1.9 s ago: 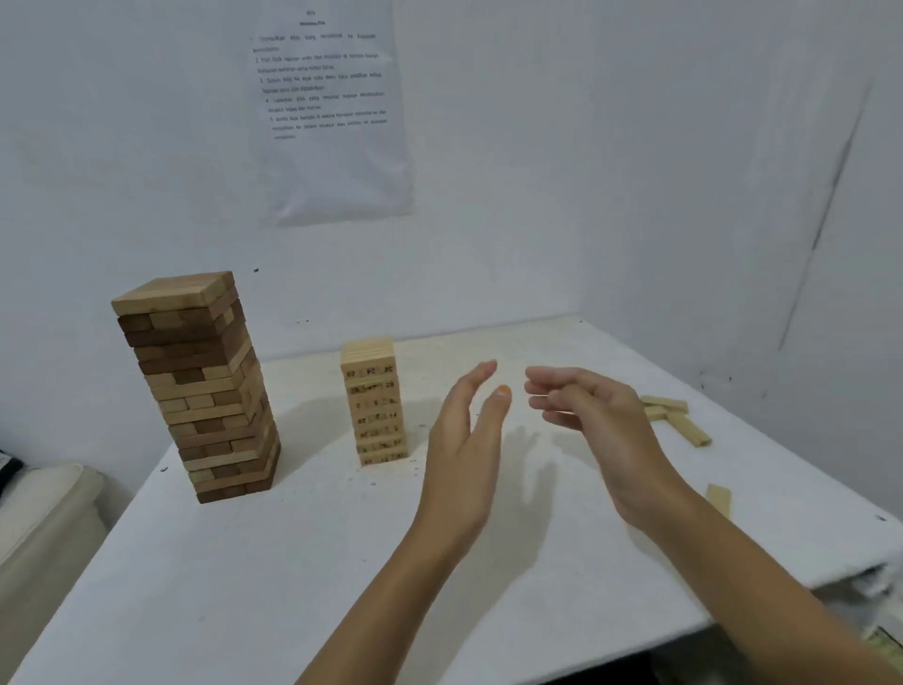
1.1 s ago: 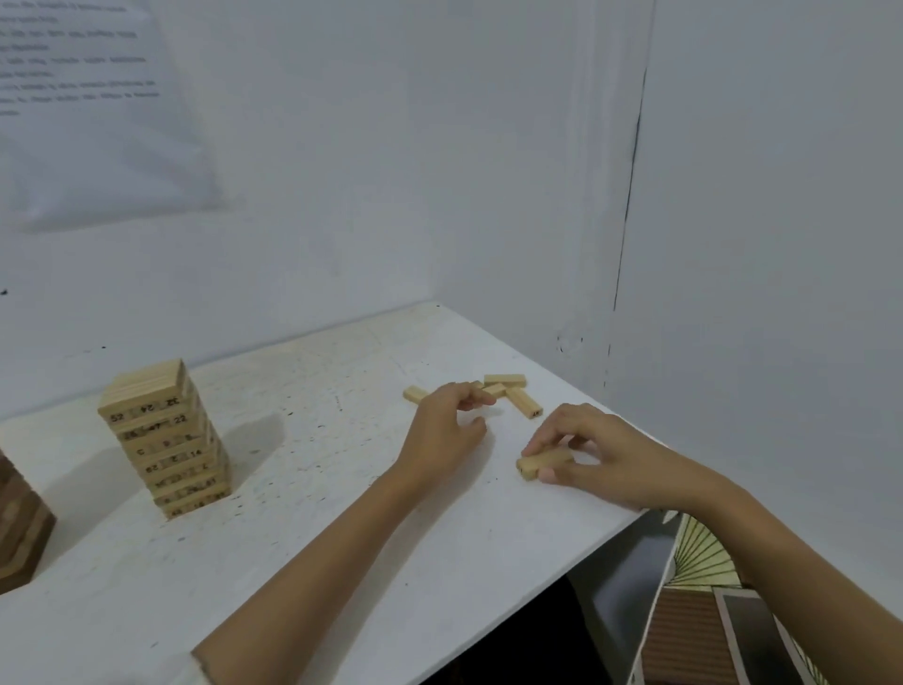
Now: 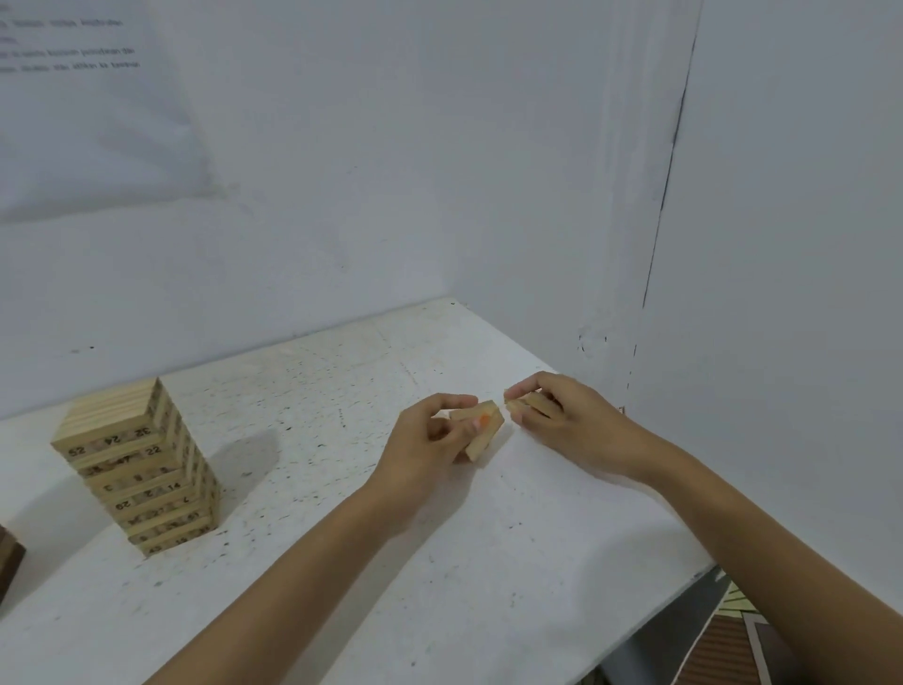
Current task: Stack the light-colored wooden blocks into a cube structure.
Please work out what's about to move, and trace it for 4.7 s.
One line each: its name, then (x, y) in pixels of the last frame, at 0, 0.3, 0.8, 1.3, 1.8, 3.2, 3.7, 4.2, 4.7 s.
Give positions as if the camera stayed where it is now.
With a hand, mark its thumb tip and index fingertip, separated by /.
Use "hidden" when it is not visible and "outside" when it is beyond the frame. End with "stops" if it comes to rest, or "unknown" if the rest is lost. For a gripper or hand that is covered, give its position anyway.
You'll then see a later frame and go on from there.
light wooden block: (538, 404) (454, 422) (305, 485) (314, 498) (301, 549) (293, 557) (296, 554) (291, 543) (186, 452)
light wooden block: (519, 410) (448, 445) (294, 537) (286, 562) (283, 561) (276, 565) (276, 564) (270, 554) (154, 463)
light wooden block: (483, 431) (405, 477) (263, 564) (242, 586) (244, 590) (244, 581) (247, 579) (238, 571) (108, 478)
left hand: (483, 415)/(480, 403) (392, 465)/(410, 443) (261, 537)/(276, 521) (219, 549)/(244, 530) (286, 605)/(271, 526) (273, 601)/(263, 528) (274, 602)/(265, 530) (263, 602)/(253, 531) (137, 515)/(146, 441)
right hand: (508, 405)/(502, 399) (417, 442)/(419, 425) (273, 509)/(269, 507) (304, 483)/(275, 513) (294, 532)/(285, 519) (280, 597)/(261, 547) (283, 598)/(266, 545) (279, 591)/(252, 541) (168, 501)/(147, 451)

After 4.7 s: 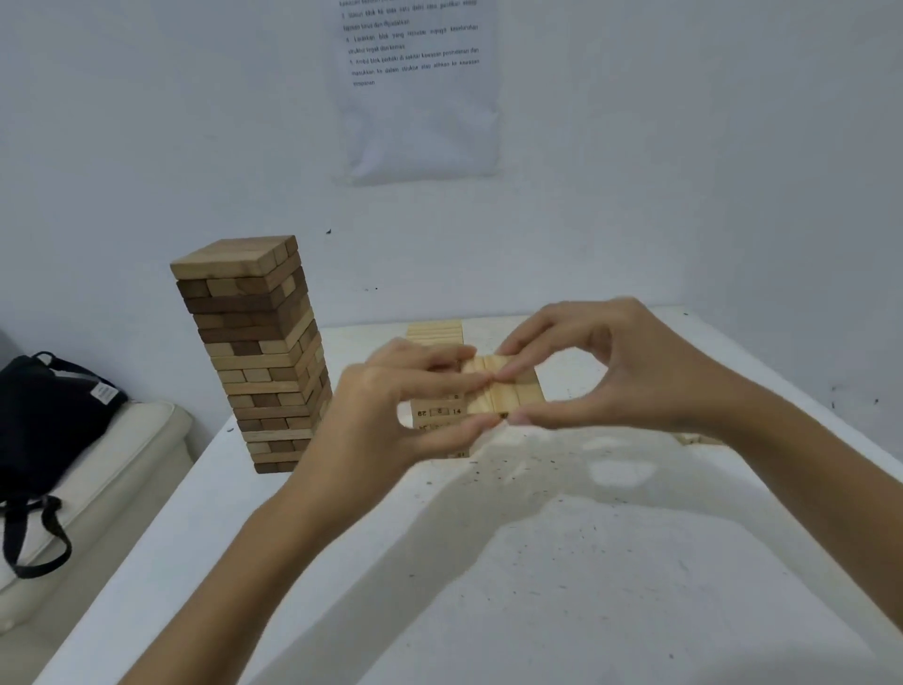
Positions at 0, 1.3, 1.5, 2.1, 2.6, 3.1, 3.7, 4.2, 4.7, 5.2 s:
light wooden block: (526, 384) (454, 329) stops
light wooden block: (502, 386) (435, 331) stops
light wooden block: (478, 387) (417, 331) stops
light wooden block: (673, 424) (673, 424) (673, 424) (673, 424) (673, 424) (673, 424) (673, 424) (675, 421) (711, 415) (714, 422)
light wooden block: (803, 438) (803, 438) (803, 438) (803, 438) (803, 438) (803, 438) (803, 438) (803, 438) (803, 438) (779, 434)
light wooden block: (701, 439) (701, 439) (701, 439) (701, 439) (701, 439) (701, 439) (701, 439) (735, 432) (826, 399) (831, 425)
left hand: (497, 422)/(493, 367) (423, 333)/(438, 321) (379, 288)/(400, 269) (376, 287)/(405, 299) (385, 289)/(417, 296) (370, 281)/(384, 262) (628, 346)/(636, 305) (678, 416)/(680, 389) (720, 409)/(718, 394) (712, 420)/(722, 391)
right hand: (514, 419)/(496, 375) (432, 341)/(431, 324) (464, 272)/(440, 282) (466, 295)/(461, 303) (454, 296)/(446, 306) (492, 291)/(494, 283) (683, 334)/(644, 309) (701, 435)/(695, 411) (806, 397)/(774, 380) (766, 422)/(766, 422)

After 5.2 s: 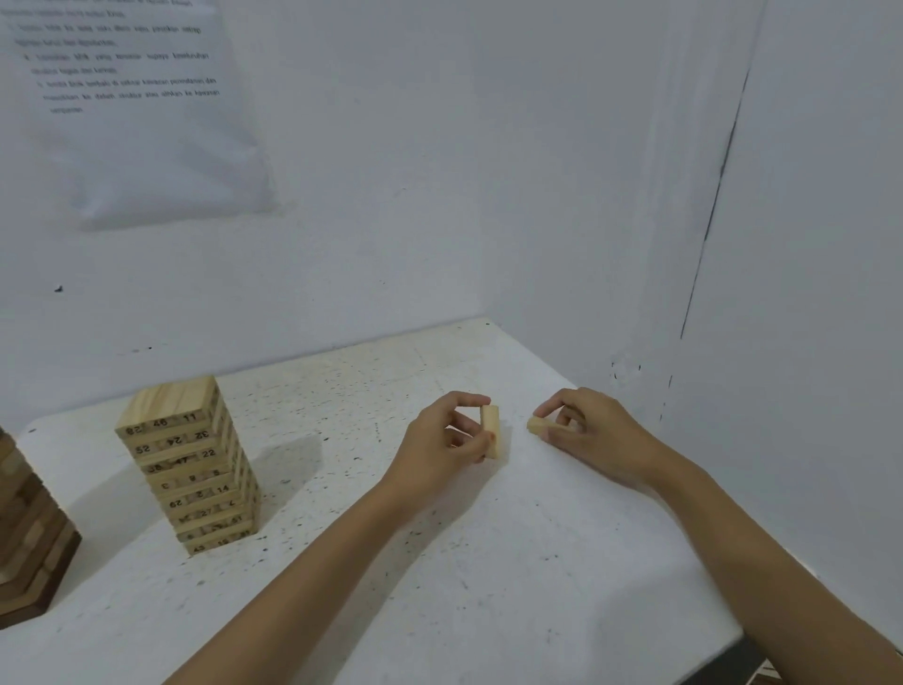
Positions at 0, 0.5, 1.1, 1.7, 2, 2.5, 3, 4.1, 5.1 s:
light wooden block: (491, 431) (402, 502) (271, 589) (255, 602) (257, 602) (276, 598) (295, 622) (292, 608) (256, 567)
light wooden block: (543, 428) (444, 488) (311, 572) (294, 591) (294, 591) (296, 587) (290, 603) (287, 593) (245, 549)
light wooden block: (571, 414) (463, 462) (334, 526) (337, 549) (352, 559) (322, 571) (285, 583) (284, 576) (240, 533)
left hand: (488, 430)/(492, 401) (402, 505)/(405, 469) (265, 589)/(274, 549) (235, 589)/(251, 560) (237, 600)/(247, 567) (263, 592)/(263, 551) (270, 597)/(252, 551) (280, 616)/(253, 546) (222, 613)/(199, 544)
right hand: (534, 420)/(535, 419) (426, 476)/(414, 468) (288, 582)/(293, 537) (321, 532)/(287, 545) (327, 534)/(328, 531) (341, 539)/(308, 518) (299, 640)/(245, 541) (297, 631)/(296, 541) (281, 576)/(272, 519)

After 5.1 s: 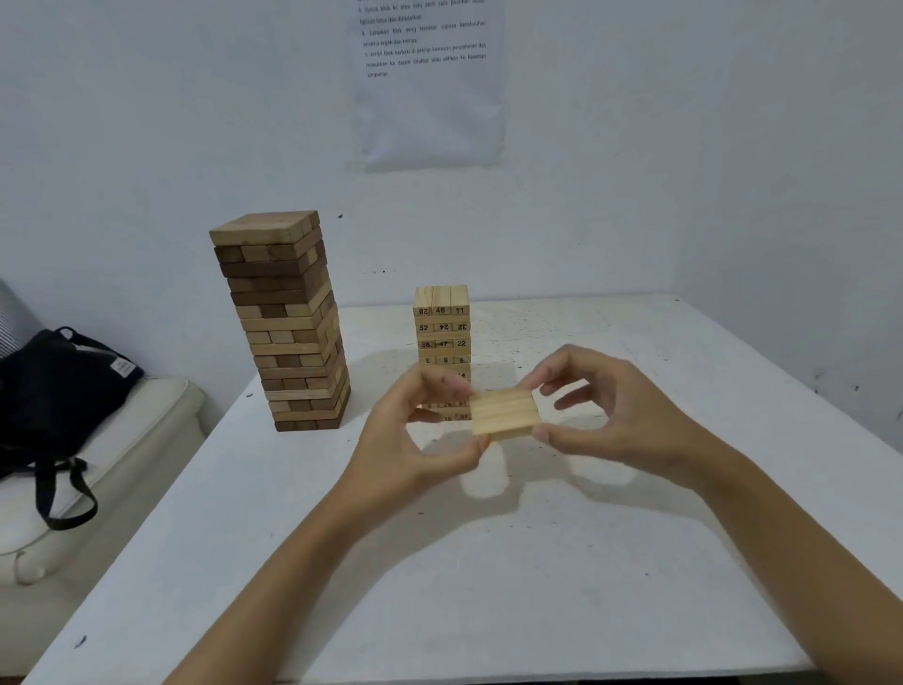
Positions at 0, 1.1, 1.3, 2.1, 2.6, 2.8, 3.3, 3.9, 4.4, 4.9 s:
light wooden block: (505, 427) (445, 293) (443, 296) (441, 297) (441, 297) (441, 297) hidden hidden hidden hidden
light wooden block: (502, 410) (443, 283) (441, 286) (441, 286) (441, 286) (441, 286) hidden hidden hidden hidden
light wooden block: (501, 397) (443, 275) (441, 277) (441, 279) (441, 279) (441, 279) hidden hidden hidden hidden
left hand: (490, 445)/(472, 396) (419, 291)/(424, 253) (418, 296)/(422, 257) (393, 251)/(419, 269) (388, 267)/(410, 274) (401, 355)/(412, 337) (440, 419)/(451, 392) (435, 405)/(429, 396) (430, 408)/(444, 399) (437, 416)/(442, 391)
right hand: (530, 435)/(525, 393) (459, 293)/(462, 262) (458, 296)/(460, 263) (459, 240)/(451, 268) (482, 272)/(454, 282) (511, 360)/(504, 337) (457, 420)/(453, 386) (454, 407)/(449, 380) (459, 406)/(453, 382) (457, 412)/(456, 384)

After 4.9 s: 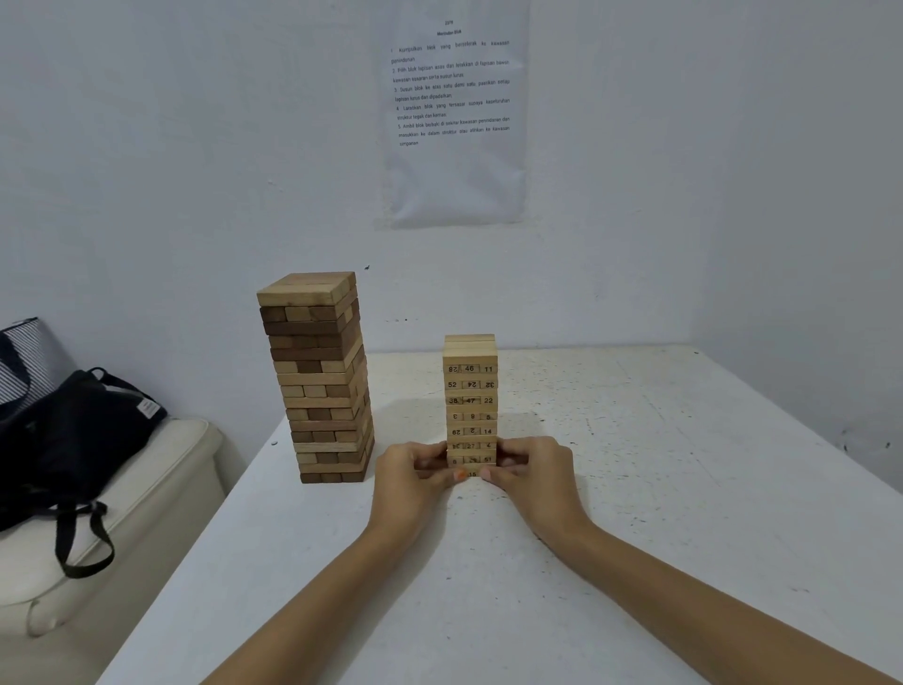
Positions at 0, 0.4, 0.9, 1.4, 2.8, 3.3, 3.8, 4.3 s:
small light numbered block tower: (471, 404) (472, 403) (506, 386) (550, 360) (578, 336) stops
left hand: (463, 473)/(468, 447) (467, 474)/(468, 445) (503, 446)/(496, 425) (546, 413)/(536, 396) (553, 405)/(545, 386) (464, 500)/(472, 478) (320, 502)/(292, 462) (327, 483)/(308, 448)
right hand: (482, 468)/(481, 438) (482, 469)/(484, 436) (511, 450)/(514, 420) (554, 421)/(556, 396) (599, 403)/(604, 382) (476, 465)/(468, 454) (339, 485)/(380, 431) (339, 483)/(347, 443)

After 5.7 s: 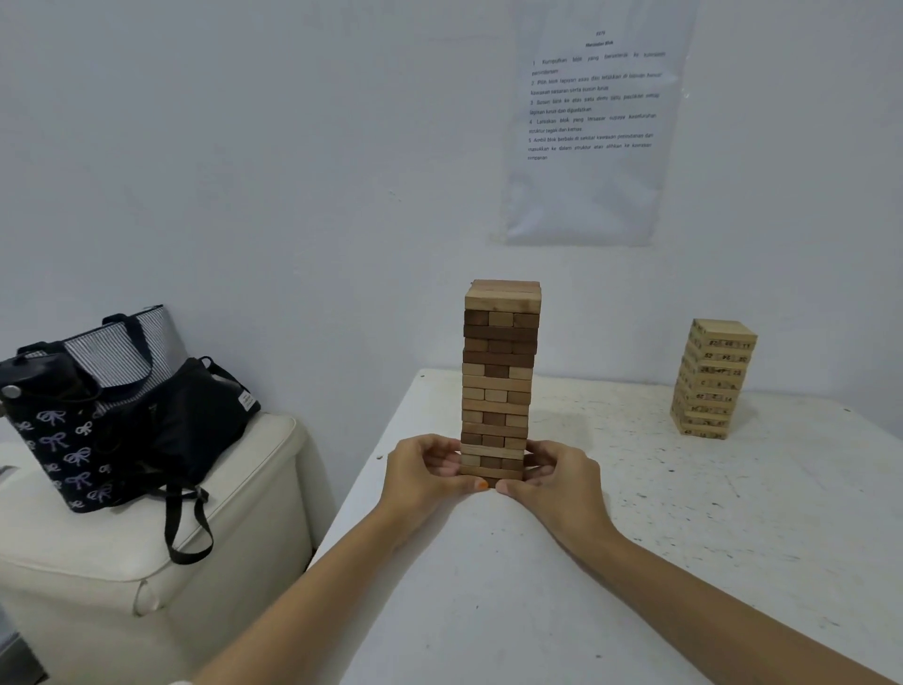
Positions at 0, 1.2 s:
tall dark and light brown block tower: (498, 383) (637, 351)
left hand: (485, 490)/(463, 455) (623, 436)/(597, 409)
right hand: (496, 487)/(514, 439) (627, 434)/(636, 404)

